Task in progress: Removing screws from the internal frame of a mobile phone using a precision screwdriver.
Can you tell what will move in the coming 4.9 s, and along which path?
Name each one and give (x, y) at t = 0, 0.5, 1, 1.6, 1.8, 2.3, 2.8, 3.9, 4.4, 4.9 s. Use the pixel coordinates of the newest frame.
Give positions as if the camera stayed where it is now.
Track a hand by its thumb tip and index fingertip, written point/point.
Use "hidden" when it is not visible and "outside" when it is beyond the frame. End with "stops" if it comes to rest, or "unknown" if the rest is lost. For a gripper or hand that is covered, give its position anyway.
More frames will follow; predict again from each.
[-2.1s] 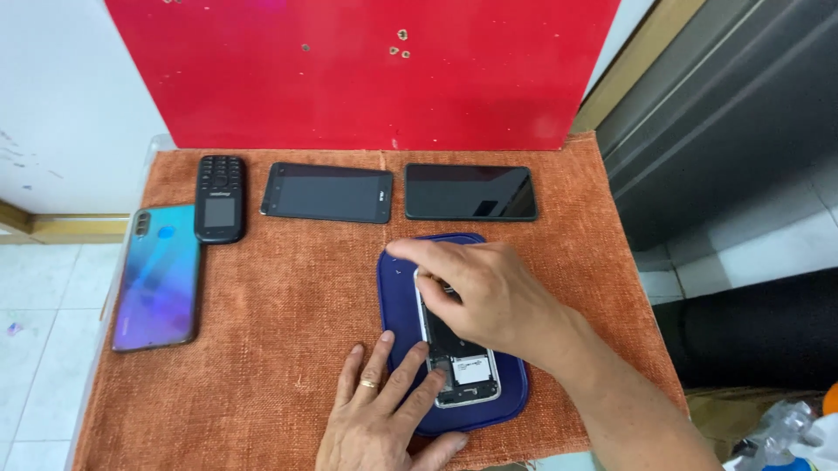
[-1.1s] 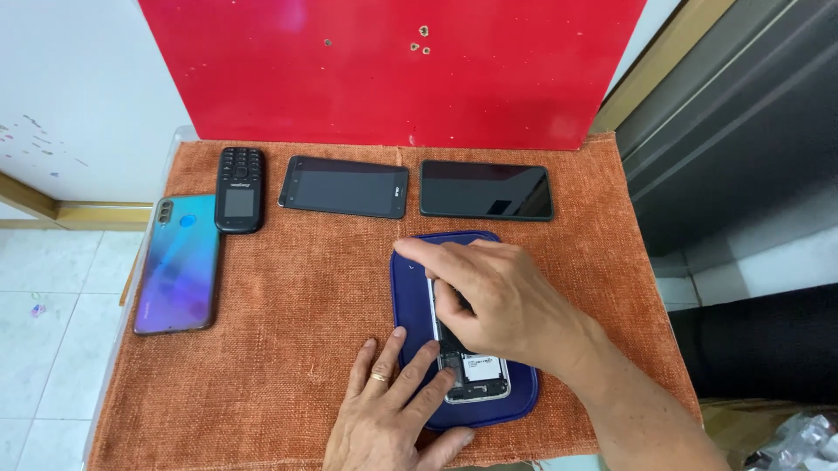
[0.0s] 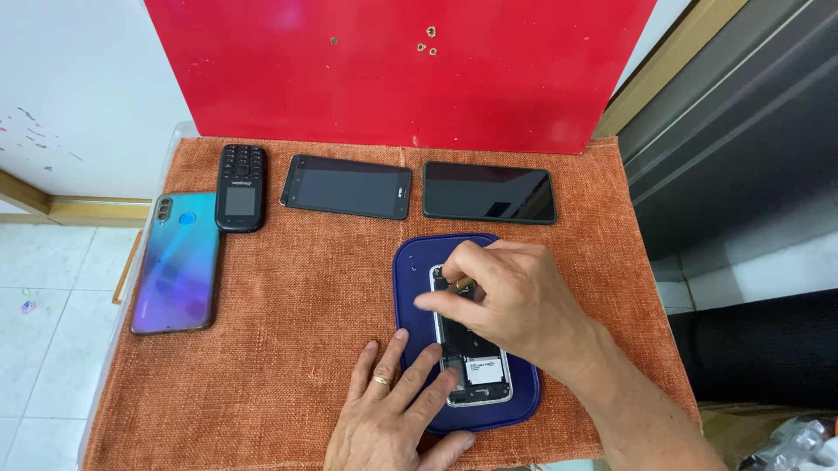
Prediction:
left hand: (475, 434)/(455, 374) (484, 463)/(468, 377) (482, 448)/(465, 381) (476, 436)/(460, 382) (486, 445)/(462, 379) (508, 452)/(478, 359) (507, 449)/(484, 355) (495, 424)/(465, 359) (505, 456)/(468, 353) (476, 412)/(445, 386)
right hand: (416, 299)/(462, 286) (437, 276)/(413, 250) (438, 269)/(417, 245) (437, 270)/(411, 252) (441, 268)/(416, 242) (437, 264)/(413, 244) (429, 268)/(416, 246) (440, 267)/(410, 254) (423, 269)/(415, 243) (439, 276)/(413, 241)

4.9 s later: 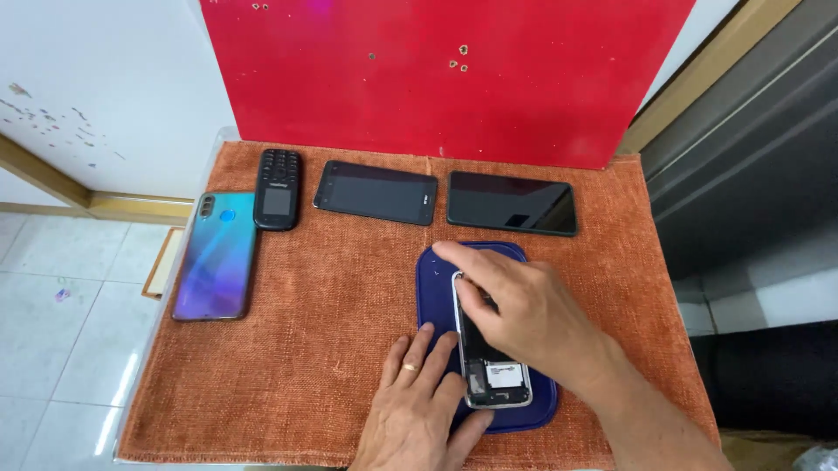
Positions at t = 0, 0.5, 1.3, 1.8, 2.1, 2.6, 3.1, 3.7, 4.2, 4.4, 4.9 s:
small gold precision screwdriver: hidden (492, 272) (493, 290) (488, 299) (488, 298) hidden hidden hidden hidden hidden hidden
left hand: (491, 413)/(462, 386) (493, 420)/(481, 383) (536, 432)/(535, 405) (490, 433)/(483, 399) stops
right hand: (462, 277)/(439, 242) (466, 279)/(461, 260) (465, 283)/(444, 261) (460, 290)/(434, 269) (462, 292)/(430, 266) (449, 284)/(435, 268) (460, 289)/(428, 272) (467, 288)/(431, 278) (454, 289)/(438, 272) (461, 299)/(426, 287) (448, 282)/(435, 265)

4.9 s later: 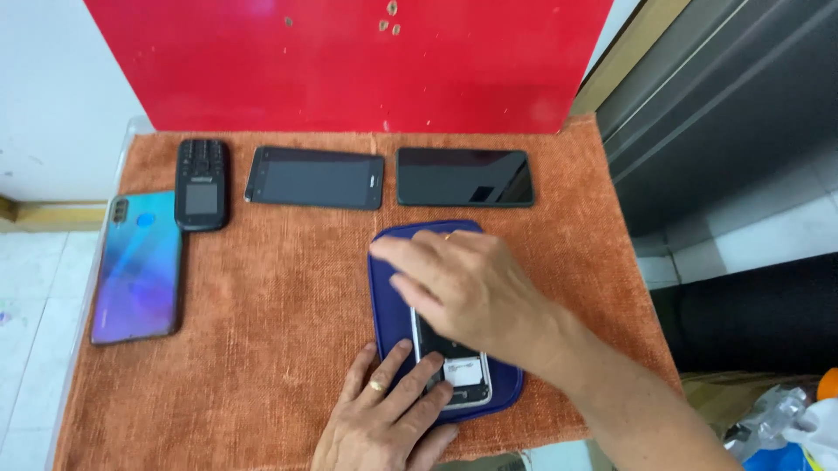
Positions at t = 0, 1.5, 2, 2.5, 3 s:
right hand: (392, 272)/(374, 256) (407, 272)/(374, 254) (403, 271)/(380, 250) (402, 289)/(368, 246) (412, 283)/(368, 242)

